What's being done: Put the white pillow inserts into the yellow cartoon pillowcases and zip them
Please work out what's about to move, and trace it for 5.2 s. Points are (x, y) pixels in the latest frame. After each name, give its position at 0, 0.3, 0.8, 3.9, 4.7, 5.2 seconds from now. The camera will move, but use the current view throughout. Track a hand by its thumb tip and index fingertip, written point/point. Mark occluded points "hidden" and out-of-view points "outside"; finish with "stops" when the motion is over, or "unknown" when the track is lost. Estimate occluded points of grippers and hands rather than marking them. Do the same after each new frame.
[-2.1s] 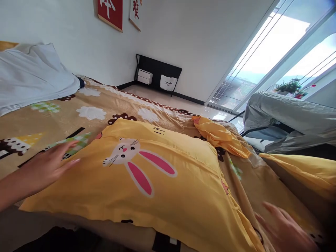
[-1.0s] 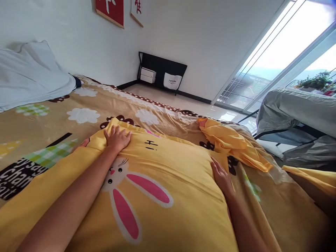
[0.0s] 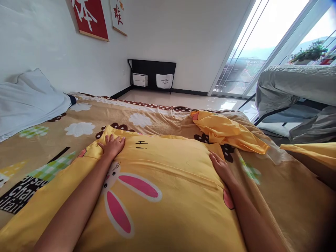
pillow in yellow rabbit pillowcase: (147, 188) (147, 188) (147, 188) (147, 188) (150, 174) (151, 178)
left hand: (123, 137)/(121, 138) (124, 137)/(121, 138) (124, 137)/(122, 138) (150, 129)/(152, 121) (100, 136)/(101, 138) (94, 133)/(95, 139)
right hand: (211, 155)/(208, 152) (195, 159)/(191, 149) (185, 164)/(183, 165) (160, 136)/(160, 132) (220, 155)/(218, 153) unknown

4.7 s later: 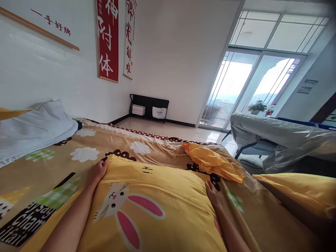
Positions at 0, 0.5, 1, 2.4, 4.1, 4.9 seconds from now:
pillow in yellow rabbit pillowcase: (150, 202) (150, 207) (152, 207) (146, 211) stops

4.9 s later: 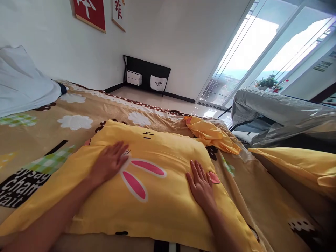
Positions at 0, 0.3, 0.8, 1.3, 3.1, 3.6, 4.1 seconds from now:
left hand: (124, 155)/(124, 143) (91, 159)/(91, 149) (90, 160)/(90, 151) (92, 157)/(97, 150) (122, 144)/(120, 137) (106, 148)/(109, 144) (141, 127)/(142, 124)
right hand: (188, 172)/(192, 160) (210, 187)/(211, 177) (190, 181)/(191, 165) (140, 179)/(145, 161) (205, 181)/(205, 172) (191, 145)/(191, 137) (162, 141)/(161, 136)

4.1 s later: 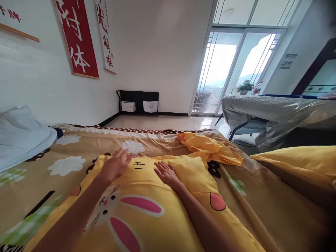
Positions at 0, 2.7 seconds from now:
left hand: (130, 160)/(132, 155) (55, 155)/(55, 162)
right hand: (155, 170)/(154, 164) (224, 153)/(222, 154)

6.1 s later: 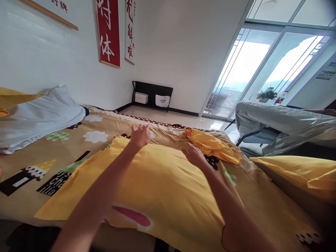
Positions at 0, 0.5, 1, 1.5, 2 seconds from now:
left hand: (148, 132)/(148, 127) (145, 148)/(144, 147) (123, 147)/(120, 144) stops
right hand: (182, 149)/(182, 145) (171, 155)/(171, 152) (188, 161)/(191, 158) (166, 150)/(165, 144) (149, 185)/(145, 169)

